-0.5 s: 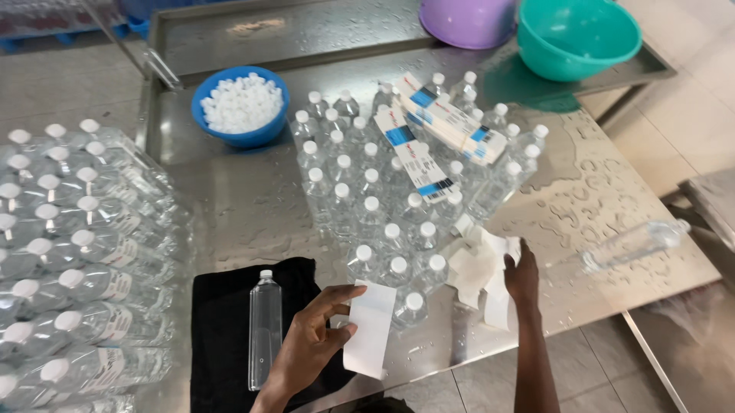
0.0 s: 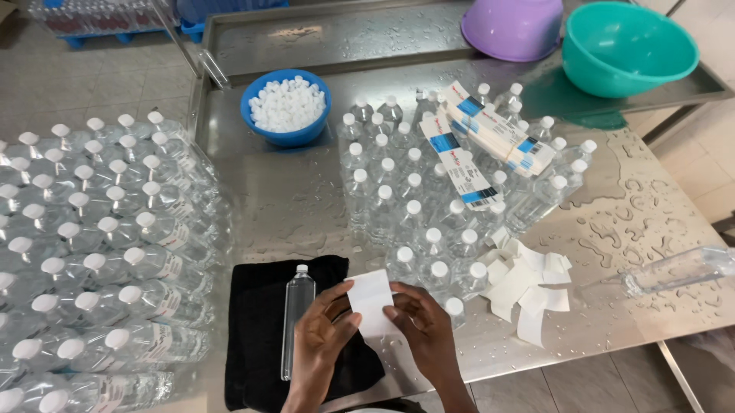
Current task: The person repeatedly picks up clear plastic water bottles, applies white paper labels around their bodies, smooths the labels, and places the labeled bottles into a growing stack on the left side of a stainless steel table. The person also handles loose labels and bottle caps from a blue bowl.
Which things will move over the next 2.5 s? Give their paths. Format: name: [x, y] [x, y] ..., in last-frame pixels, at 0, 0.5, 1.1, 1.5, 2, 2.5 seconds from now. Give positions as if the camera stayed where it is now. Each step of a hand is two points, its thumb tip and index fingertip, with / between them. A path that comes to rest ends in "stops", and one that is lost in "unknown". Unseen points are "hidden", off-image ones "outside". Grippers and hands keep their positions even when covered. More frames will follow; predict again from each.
white paper label with backing: [373, 303] [296, 316] [259, 347] [325, 338] [342, 362] [295, 349]
left hand: [356, 321]/[352, 289] [272, 328]/[278, 319] [276, 341]/[279, 336] [290, 365]/[290, 358] outside [248, 412]/[249, 399]
right hand: [387, 320]/[391, 294] [310, 322]/[307, 306] [292, 347]/[288, 334] [378, 320]/[368, 329] [381, 287]/[375, 280] [338, 315]/[308, 307]

